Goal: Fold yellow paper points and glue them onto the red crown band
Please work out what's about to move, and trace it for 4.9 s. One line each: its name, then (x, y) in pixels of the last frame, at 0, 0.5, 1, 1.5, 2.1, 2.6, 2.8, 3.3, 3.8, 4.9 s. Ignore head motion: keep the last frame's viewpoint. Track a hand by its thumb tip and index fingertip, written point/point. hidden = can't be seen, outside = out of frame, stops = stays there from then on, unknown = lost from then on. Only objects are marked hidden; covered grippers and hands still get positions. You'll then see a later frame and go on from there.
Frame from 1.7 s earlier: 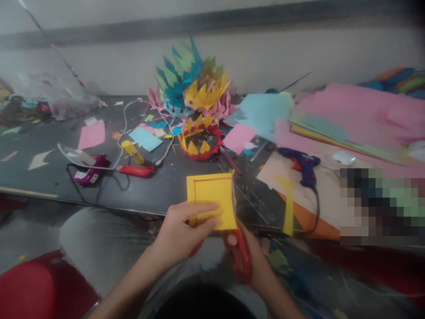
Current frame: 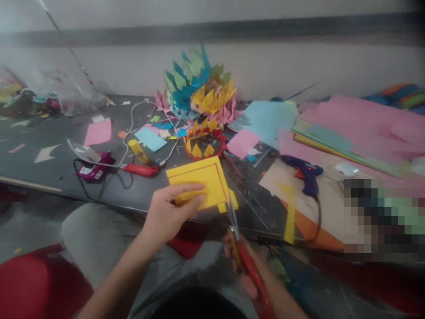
red and yellow handled scissors: (239, 245) (236, 242) (235, 239) (234, 236) (236, 235) (236, 236) (236, 237) (257, 225) (261, 218) (230, 243)
stack of yellow paper squares: (198, 186) (198, 187) (197, 187) (197, 190) (204, 197) (206, 203) (206, 204) (208, 205) (218, 240) (198, 198)
left hand: (203, 196)/(204, 188) (202, 199)/(204, 191) (202, 198)/(203, 191) (204, 201)/(205, 193) (208, 211)/(211, 201) (209, 215)/(213, 208) (210, 216)/(214, 209) (212, 216)/(216, 208) (199, 235)/(216, 236) (203, 207)/(206, 197)

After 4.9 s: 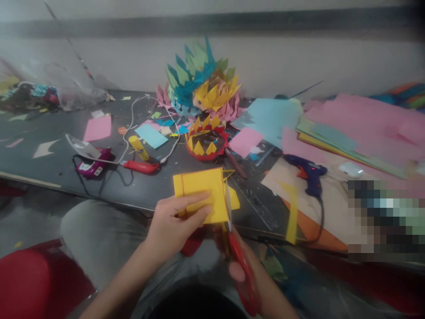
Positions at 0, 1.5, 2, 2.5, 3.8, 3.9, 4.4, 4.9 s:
red and yellow handled scissors: (233, 244) (236, 237) (235, 241) (234, 238) (279, 210) (280, 212) (280, 217) (252, 232)
stack of yellow paper squares: (201, 197) (207, 205) (202, 201) (203, 202) (222, 207) (225, 207) (231, 204) (206, 188)
left hand: (206, 207)/(208, 196) (212, 216)/(217, 205) (208, 210)/(210, 200) (209, 212)/(210, 201) (207, 200)/(199, 178) (210, 204)/(210, 192) (224, 225)/(227, 219) (210, 200)/(213, 189)
right hand: (223, 260)/(214, 231) (222, 240)/(219, 241) (225, 253)/(215, 235) (231, 228)/(221, 242) (243, 204)/(253, 210) (243, 204)/(251, 209) (248, 208)/(256, 211) (243, 237)/(231, 231)

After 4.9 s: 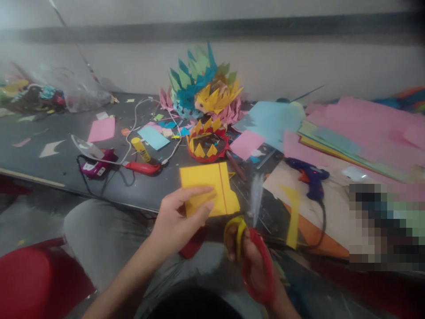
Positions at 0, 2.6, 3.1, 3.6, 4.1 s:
red and yellow handled scissors: (251, 235) hidden (237, 238) (239, 237) (234, 249)
stack of yellow paper squares: (206, 190) (210, 202) (215, 208) (213, 209) (204, 203)
left hand: (209, 202)/(212, 190) (213, 214)/(219, 202) (218, 220)/(224, 209) (216, 222)/(222, 209) (209, 216)/(213, 204)

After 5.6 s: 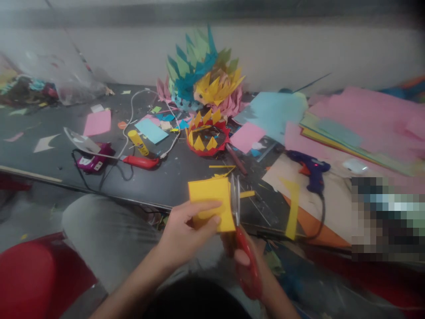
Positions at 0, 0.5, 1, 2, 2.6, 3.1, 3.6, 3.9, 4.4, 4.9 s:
red and yellow handled scissors: (240, 237) (238, 239) (236, 237) (235, 239) (236, 238) (235, 235) (260, 200) (274, 181) (281, 187) (281, 187)
stack of yellow paper squares: (211, 206) (212, 207) (210, 205) (209, 205) (210, 206) (210, 205) (180, 200) (176, 201) (179, 204) (175, 199)
yellow paper scraps: (242, 194) (242, 194) (242, 194) (242, 194) (242, 194) (242, 194) (242, 194) (242, 194) (214, 184) (235, 220)
left hand: (215, 217)/(219, 206) (215, 219)/(220, 203) (214, 217)/(217, 197) (213, 217)/(217, 198) (214, 218)/(218, 199) (214, 217)/(216, 198) (177, 203)/(185, 198) (170, 202)/(180, 198) (175, 201)/(182, 201) (174, 199)/(180, 199)
right hand: (223, 241)/(217, 230) (221, 242)/(212, 224) (218, 241)/(213, 228) (220, 240)/(213, 231) (221, 239)/(215, 232) (226, 228)/(219, 240) unknown

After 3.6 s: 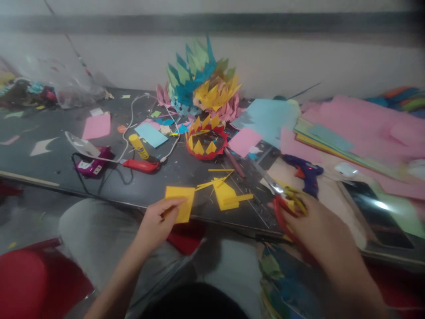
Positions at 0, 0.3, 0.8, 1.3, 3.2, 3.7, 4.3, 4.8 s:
red and yellow handled scissors: (258, 203) (271, 185) (277, 190) stops
stack of yellow paper squares: (179, 204) (175, 205) (178, 208) (175, 202) (193, 192) (193, 192) (203, 192) (219, 181)
yellow paper scraps: (226, 194) (226, 194) (219, 194) (234, 224) hidden hidden hidden hidden

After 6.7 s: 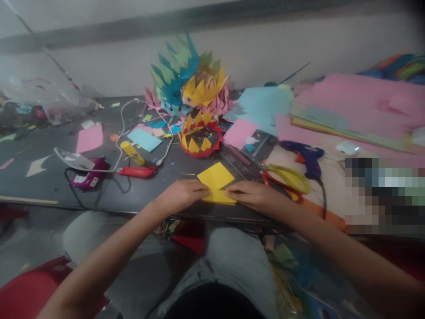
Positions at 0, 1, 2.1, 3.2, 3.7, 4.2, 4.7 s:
single yellow paper square: (218, 196) (219, 197) (220, 196) (221, 204) stops
left hand: (202, 195)/(212, 196) (201, 198)/(209, 196) (211, 201)/(210, 194) (207, 193)/(207, 195) (213, 201)/(215, 198) stops
right hand: (237, 197)/(224, 198) (235, 202)/(224, 199) (233, 202)/(228, 194) (227, 191)/(223, 191) (229, 200)/(217, 197) stops

